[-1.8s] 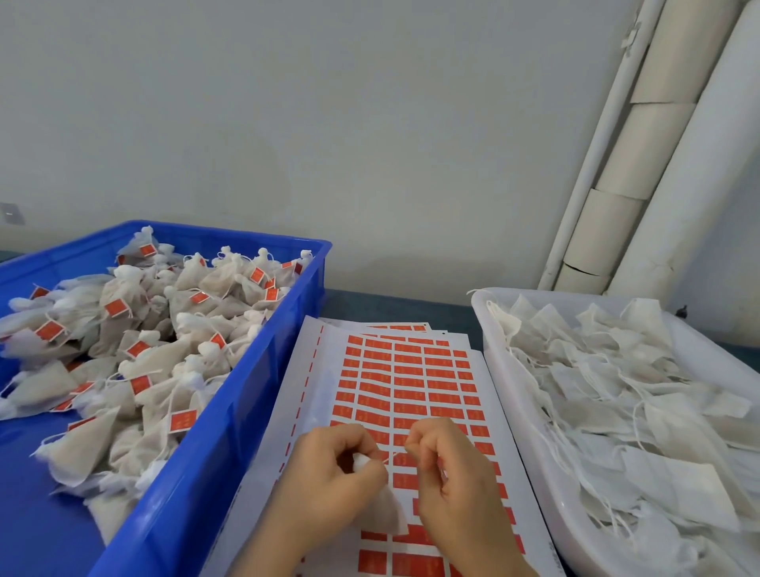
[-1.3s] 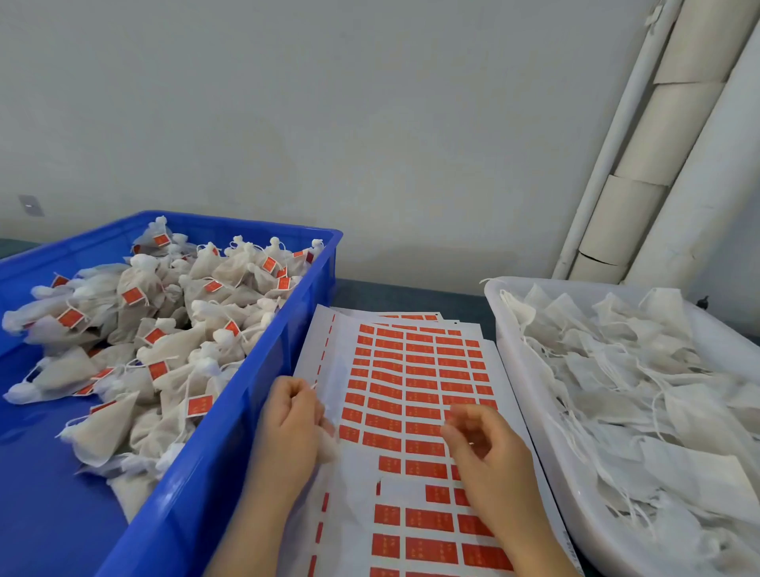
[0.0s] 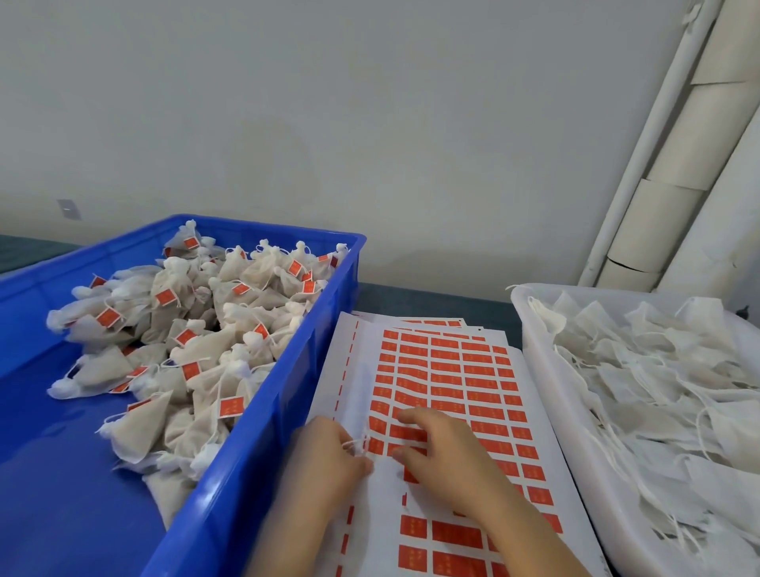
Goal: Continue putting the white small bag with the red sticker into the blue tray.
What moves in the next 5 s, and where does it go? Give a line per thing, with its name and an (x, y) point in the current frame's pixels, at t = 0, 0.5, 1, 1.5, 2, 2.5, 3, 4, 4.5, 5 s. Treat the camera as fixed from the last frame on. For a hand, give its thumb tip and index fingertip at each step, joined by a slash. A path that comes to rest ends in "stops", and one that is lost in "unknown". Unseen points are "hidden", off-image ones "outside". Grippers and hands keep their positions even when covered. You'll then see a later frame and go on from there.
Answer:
small white drawstring bag: (353, 458) (324, 450) (334, 442) (339, 444) (342, 442) (360, 438) hidden hidden (385, 482) (390, 483)
red sticker: (414, 475) (414, 475) (419, 474) (424, 473) (429, 473) (427, 469) (429, 467) (422, 465) (440, 461) (470, 461)
left hand: (374, 450)/(361, 440) (342, 366)/(338, 372) (355, 383)/(356, 387) (359, 385)/(362, 393) (367, 389)/(367, 397) (390, 417)/(390, 416) (423, 450)/(422, 443) (409, 440)/(416, 444) (403, 455)/(413, 453) (406, 446)/(403, 445)
right hand: (387, 442)/(389, 403) (408, 460)/(390, 458) (406, 466)/(395, 466) (410, 467)/(385, 467) (413, 460)/(398, 462) (418, 451)/(405, 464) (422, 449)/(413, 446) (407, 461)/(414, 467) (425, 451)/(437, 458) (478, 429)/(470, 450)

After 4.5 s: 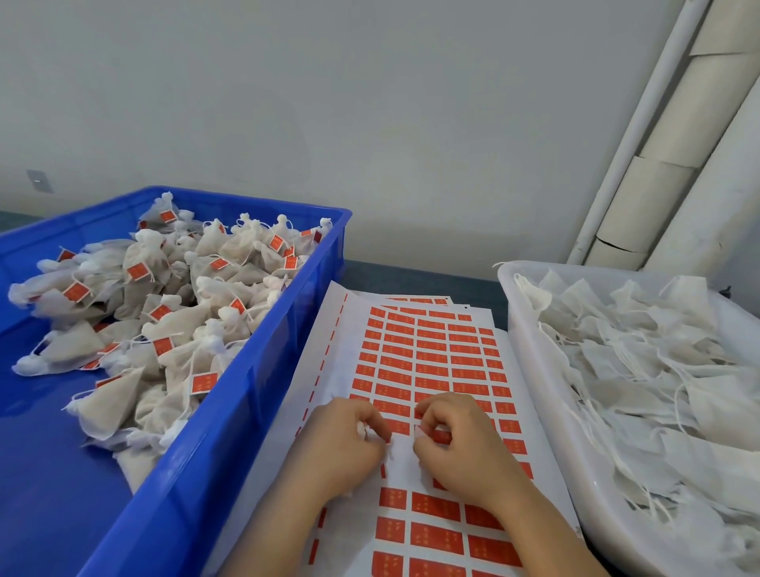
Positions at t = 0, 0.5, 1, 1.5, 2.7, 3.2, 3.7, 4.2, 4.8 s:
small white drawstring bag: (365, 458) (370, 459) (370, 452) (407, 465) (408, 493) (410, 497) (411, 497) (406, 488) (403, 481)
red sticker: (420, 438) (451, 437) (463, 373) (449, 391) (430, 414) (426, 421) (424, 423) (427, 412) (425, 403)
left hand: (384, 432)/(393, 429) (387, 423)/(384, 422) (367, 397)/(382, 386) (410, 406)/(426, 406) (434, 441)/(454, 375) (431, 451)/(452, 381) (431, 452)/(452, 383) (446, 420)/(419, 383) (418, 396)/(425, 402)
right hand: (406, 427)/(417, 435) (460, 406)/(451, 427) (471, 372)/(467, 376) (465, 373)/(445, 375) (424, 407)/(421, 404) (421, 414)/(417, 409) (420, 416)/(417, 410) (417, 407)/(420, 403) (433, 411)/(420, 386)

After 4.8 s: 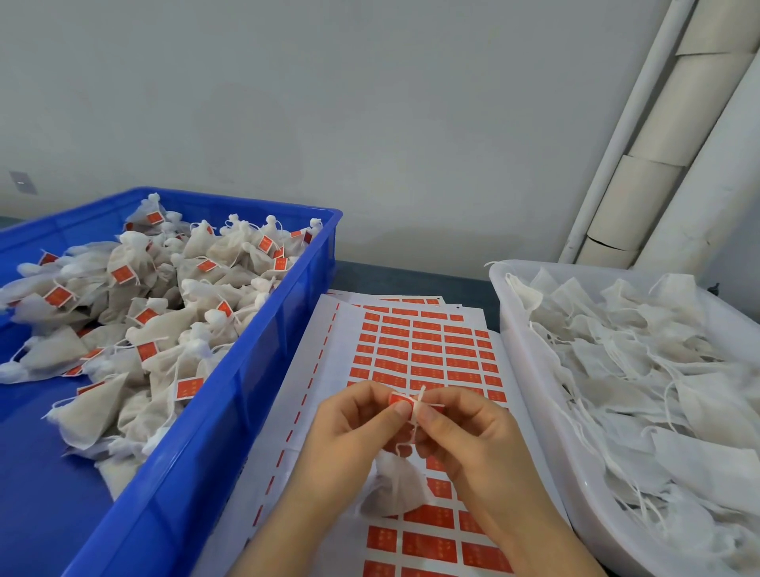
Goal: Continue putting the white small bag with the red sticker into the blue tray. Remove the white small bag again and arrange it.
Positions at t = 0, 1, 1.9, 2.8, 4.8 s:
small white drawstring bag: (393, 485) (397, 479) (401, 480) (407, 477) hidden
left hand: (408, 399)/(415, 405) (412, 401)/(419, 389) (408, 398)/(419, 394) (414, 389)/(426, 398) unknown
right hand: (423, 414)/(409, 388) (415, 399)/(417, 384) (418, 394)/(427, 394) (419, 404)/(415, 402) unknown

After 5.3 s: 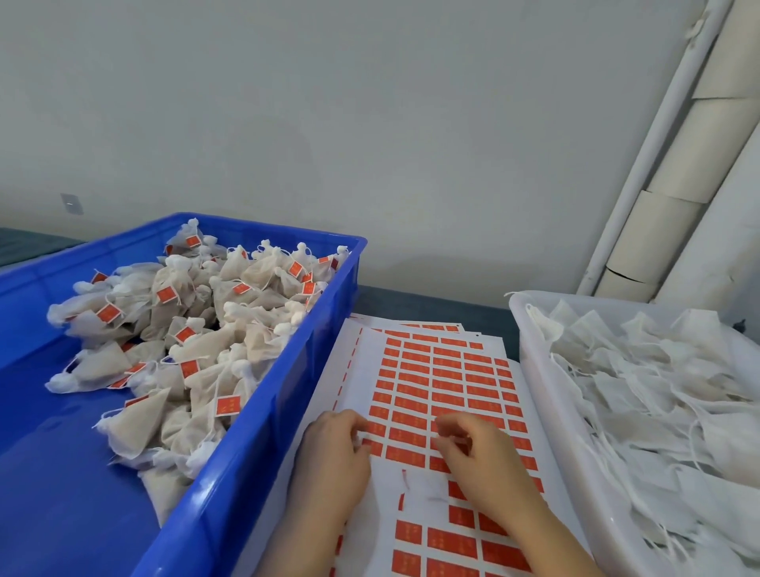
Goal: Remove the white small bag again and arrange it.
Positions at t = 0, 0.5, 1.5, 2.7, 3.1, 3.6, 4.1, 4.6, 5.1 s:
small white drawstring bag: hidden hidden (636, 442) (665, 402) (482, 435) (421, 482) (415, 478) (421, 482) (411, 473)
left hand: (379, 430)/(374, 412) (403, 426)/(393, 408) (404, 422)/(400, 410) (405, 423)/(398, 411) (445, 424)/(422, 370) (438, 435)/(435, 429) (442, 433)/(438, 428) (429, 435)/(427, 443) (437, 447)/(434, 453)
right hand: (428, 434)/(424, 416) (568, 379)/(564, 381) (592, 454)/(599, 426) (699, 352)/(678, 335) (500, 368)/(514, 331) (425, 420)/(435, 417) (432, 425)/(437, 432) (480, 409)/(461, 421) (485, 408)/(467, 421)

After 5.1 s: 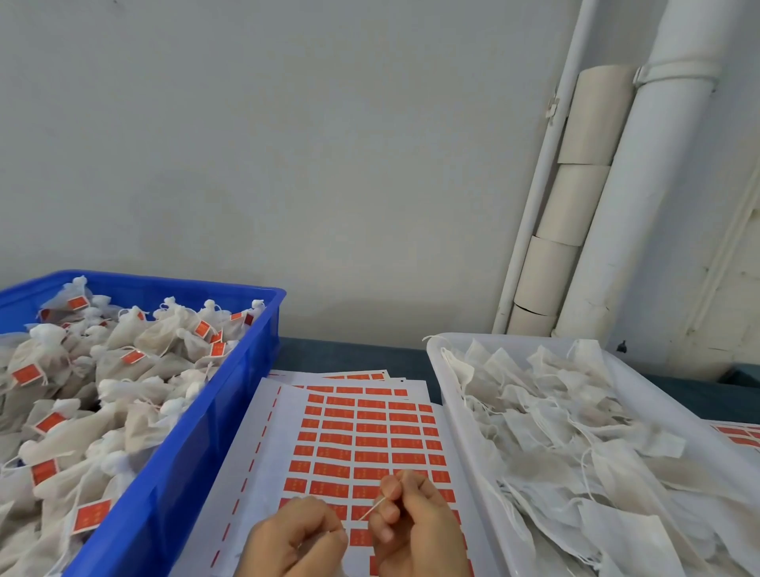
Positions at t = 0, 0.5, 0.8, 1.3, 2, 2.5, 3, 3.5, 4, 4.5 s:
small white drawstring bag: (323, 559) (331, 555) (337, 569) outside (368, 569) (352, 553) (335, 561) outside (348, 567) outside
left hand: (352, 521)/(348, 530) (339, 511)/(339, 523) (373, 506)/(361, 493) (338, 493)/(343, 500) (335, 561)/(324, 541) (345, 496)/(345, 468) (362, 535)/(353, 490) (362, 545)/(364, 512) (357, 521)/(359, 503) (355, 526)/(360, 497)
right hand: (402, 466)/(383, 485) (369, 466)/(389, 465) (327, 496)/(324, 533) (333, 506)/(331, 515) (346, 529)/(345, 538) (343, 512)/(332, 502) (330, 521)/(332, 517) (352, 535)/(344, 500) (344, 526)/(334, 494) (347, 527)/(328, 513)

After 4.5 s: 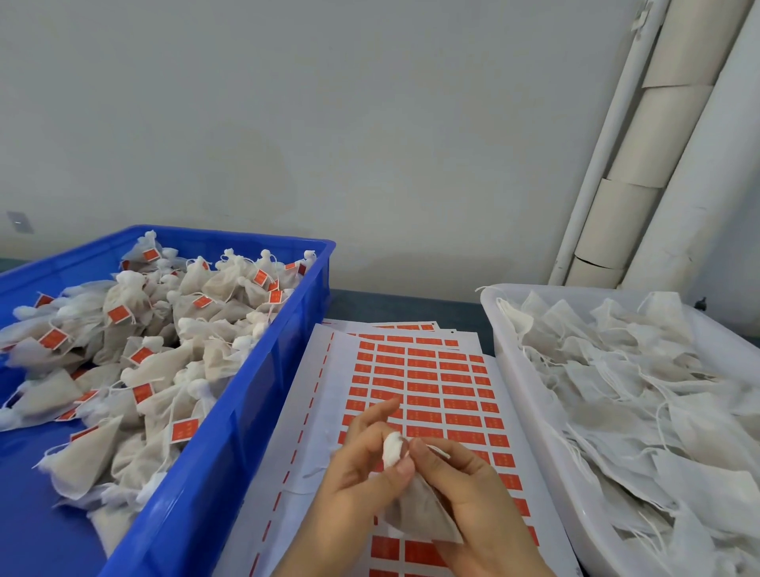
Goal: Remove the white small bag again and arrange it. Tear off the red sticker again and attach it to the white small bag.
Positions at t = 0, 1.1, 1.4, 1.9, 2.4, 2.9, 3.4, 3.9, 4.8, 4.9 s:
small white drawstring bag: (416, 502) (407, 500) (409, 484) (405, 500) (401, 497) (405, 486) (406, 500) (416, 511) (428, 518) (428, 518)
left hand: (417, 455)/(420, 431) (413, 465)/(420, 456) (412, 442)/(413, 442) (402, 452)/(420, 468) (409, 442)/(407, 437) (424, 479)/(417, 460) (411, 505)/(402, 461) (411, 508)/(404, 461) (422, 503)/(436, 484) (417, 499)/(431, 492)
right hand: (410, 456)/(390, 443) (401, 452)/(417, 422) (406, 446)/(420, 440) (401, 461)/(394, 452) (402, 446)/(403, 448) (415, 453)/(404, 453) (400, 456)/(401, 467) (405, 450)/(406, 464) (406, 451)/(408, 474) (408, 449)/(410, 471)

